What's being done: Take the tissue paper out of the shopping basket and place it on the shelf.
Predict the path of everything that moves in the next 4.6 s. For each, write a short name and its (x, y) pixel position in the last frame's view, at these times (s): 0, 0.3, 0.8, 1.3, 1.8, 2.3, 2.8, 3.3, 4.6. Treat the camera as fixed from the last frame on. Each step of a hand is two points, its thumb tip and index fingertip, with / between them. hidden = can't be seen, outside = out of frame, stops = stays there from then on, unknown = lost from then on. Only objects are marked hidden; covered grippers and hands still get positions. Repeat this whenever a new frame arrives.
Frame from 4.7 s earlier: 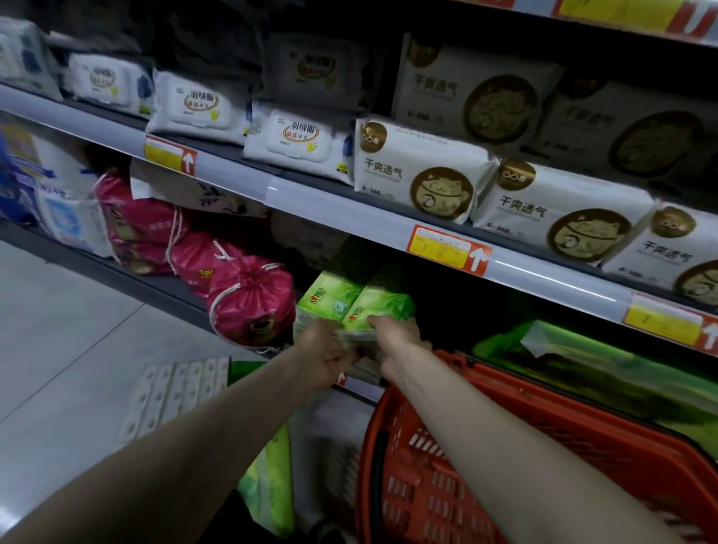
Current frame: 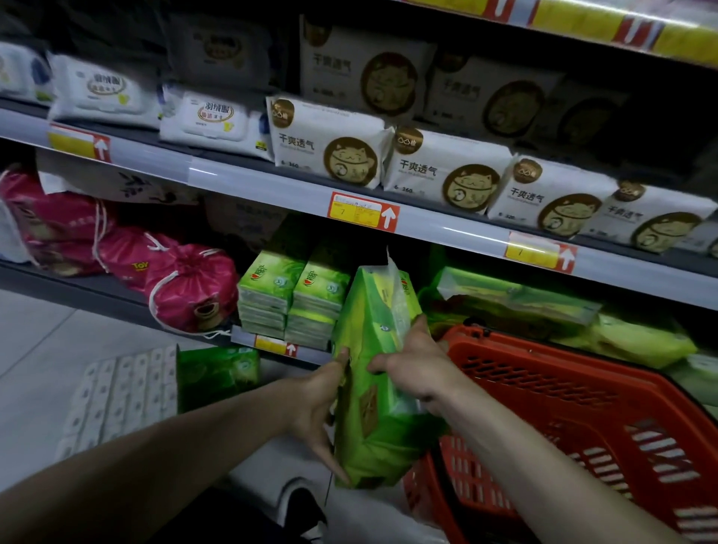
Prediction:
large green tissue bag with handle: (381, 376) (404, 379) (387, 319) (391, 317) (397, 300) (397, 291) (392, 298) stops
left hand: (355, 339)/(365, 394) (376, 352)/(375, 399) (360, 312)/(364, 330) (353, 331)/(370, 342) (363, 307)/(365, 314) (369, 298)/(372, 289) (326, 298)/(340, 285) (301, 319)/(290, 286) (191, 326)/(191, 340)
right hand: (366, 361)/(427, 310) (388, 356)/(442, 316) (380, 302)/(429, 284) (388, 363)/(371, 362) (389, 336)/(372, 336) (388, 328)/(373, 327) (332, 313)/(327, 308) (314, 312)/(334, 299) (271, 349)/(280, 371)

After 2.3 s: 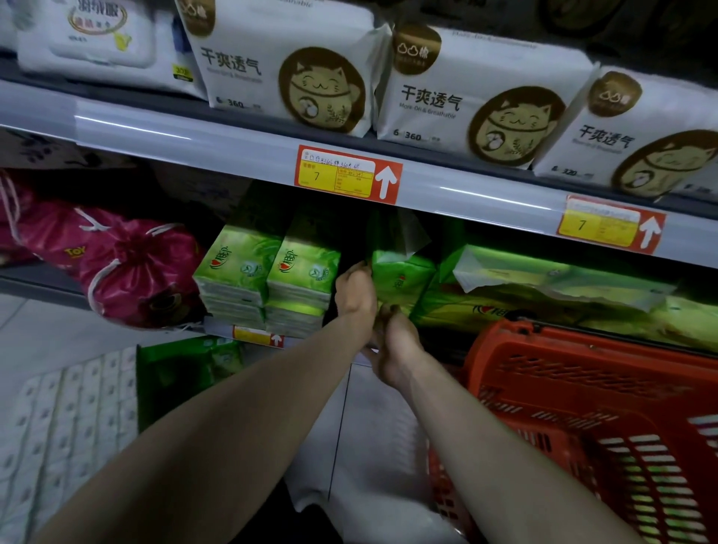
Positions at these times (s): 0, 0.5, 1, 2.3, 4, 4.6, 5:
slim green tissue pack: (179, 376) (179, 376) (179, 376) (179, 376) (192, 387) (222, 427) (261, 417)
left hand: (365, 278)/(369, 265) (307, 293)/(325, 273) (276, 322)/(262, 275) (93, 379)/(103, 392) (192, 397)/(189, 380) (183, 441)/(186, 415) (211, 448)/(209, 409)
right hand: (390, 314)/(372, 316) (319, 307)/(312, 298) (293, 312)/(320, 287) (227, 389)/(241, 419) (201, 407)/(195, 382) (247, 433)/(248, 411) (298, 396)/(301, 358)

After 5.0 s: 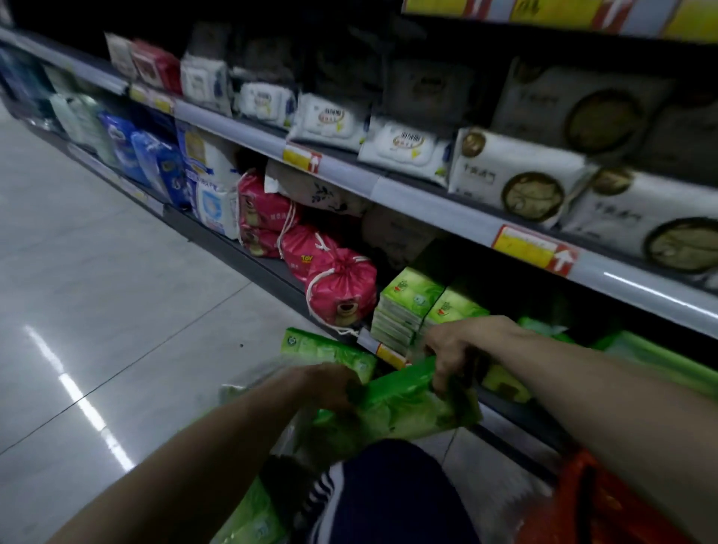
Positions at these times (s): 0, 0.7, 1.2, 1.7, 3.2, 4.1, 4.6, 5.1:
slim green tissue pack: (398, 409) (443, 370) (449, 334) (440, 325) (463, 305) stops
green and white tissue multipack: (264, 387) (264, 387) (264, 387) (264, 387) (264, 387) (285, 417) (282, 418) (223, 335)
left hand: (358, 415)/(357, 391) (436, 334)/(447, 355) (458, 320)/(453, 320) (448, 334)/(434, 340) (412, 291)/(417, 293) (250, 385)/(237, 400) unknown
right hand: (441, 397)/(445, 375) (501, 395)/(482, 402) (468, 354)/(463, 358) (459, 346)/(460, 356) (401, 321)/(396, 334) (302, 416)/(310, 445) (293, 404)/(275, 435) (239, 335)/(239, 371)

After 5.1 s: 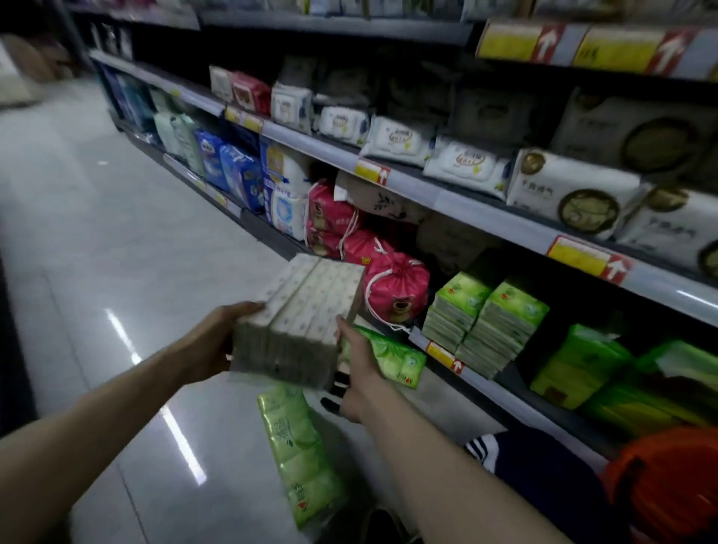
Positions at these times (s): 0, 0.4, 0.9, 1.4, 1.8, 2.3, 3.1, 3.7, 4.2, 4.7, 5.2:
green and white tissue multipack: (301, 320) (376, 261) outside hidden hidden hidden outside outside outside outside outside
left hand: (265, 305)/(271, 320) (284, 198)/(304, 224) (680, 170)/outside unknown
right hand: (328, 315)/(319, 348) (472, 173)/(436, 233) outside unknown

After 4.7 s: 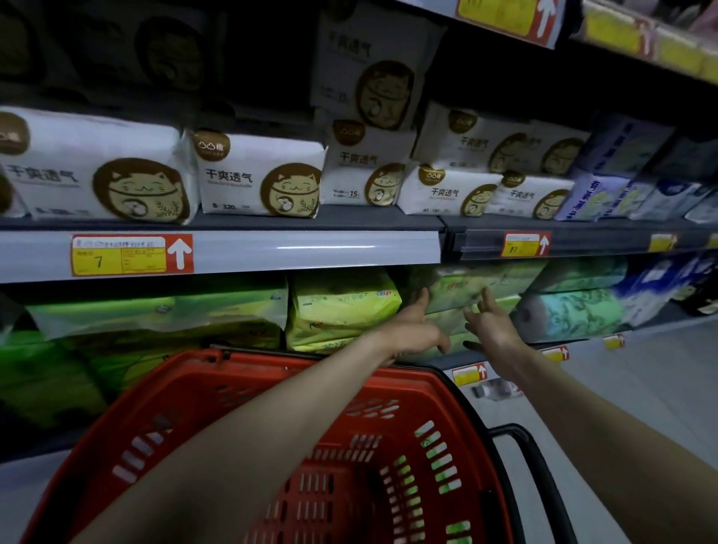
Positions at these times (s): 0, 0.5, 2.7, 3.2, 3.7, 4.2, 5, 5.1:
slim green tissue pack: hidden hidden (466, 488) (600, 391) (397, 401) (223, 394) outside outside
left hand: (446, 352)/(423, 289) (501, 421)/(478, 361) (491, 429)/(475, 416) (683, 362)/(621, 332) (454, 435)/(445, 421) outside/(247, 425) outside outside
right hand: (465, 311)/(487, 286) (516, 442)/(507, 425) outside/(473, 529) (682, 494)/(660, 445) (476, 506)/(433, 451) (237, 474)/(254, 396) outside outside

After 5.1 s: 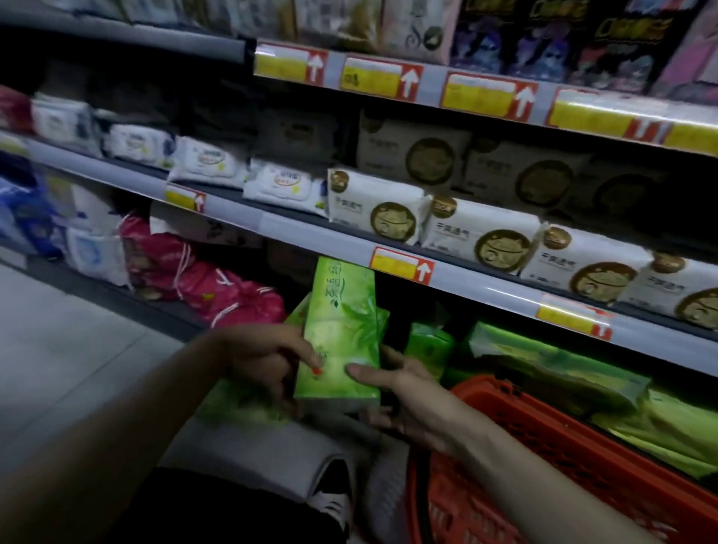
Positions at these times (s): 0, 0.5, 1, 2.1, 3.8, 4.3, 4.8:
slim green tissue pack: (340, 333) (298, 312) (306, 317) (323, 299) (317, 304) stops
green and white tissue multipack: hidden hidden hidden hidden hidden (132, 508) (201, 246)
left hand: (322, 373)/(346, 367) (283, 311)/(288, 319) (285, 326)/(285, 334) (309, 303)/(311, 298) unknown
right hand: (344, 373)/(349, 349) (288, 322)/(293, 325) (307, 344)/(293, 368) (326, 318)/(318, 324) unknown

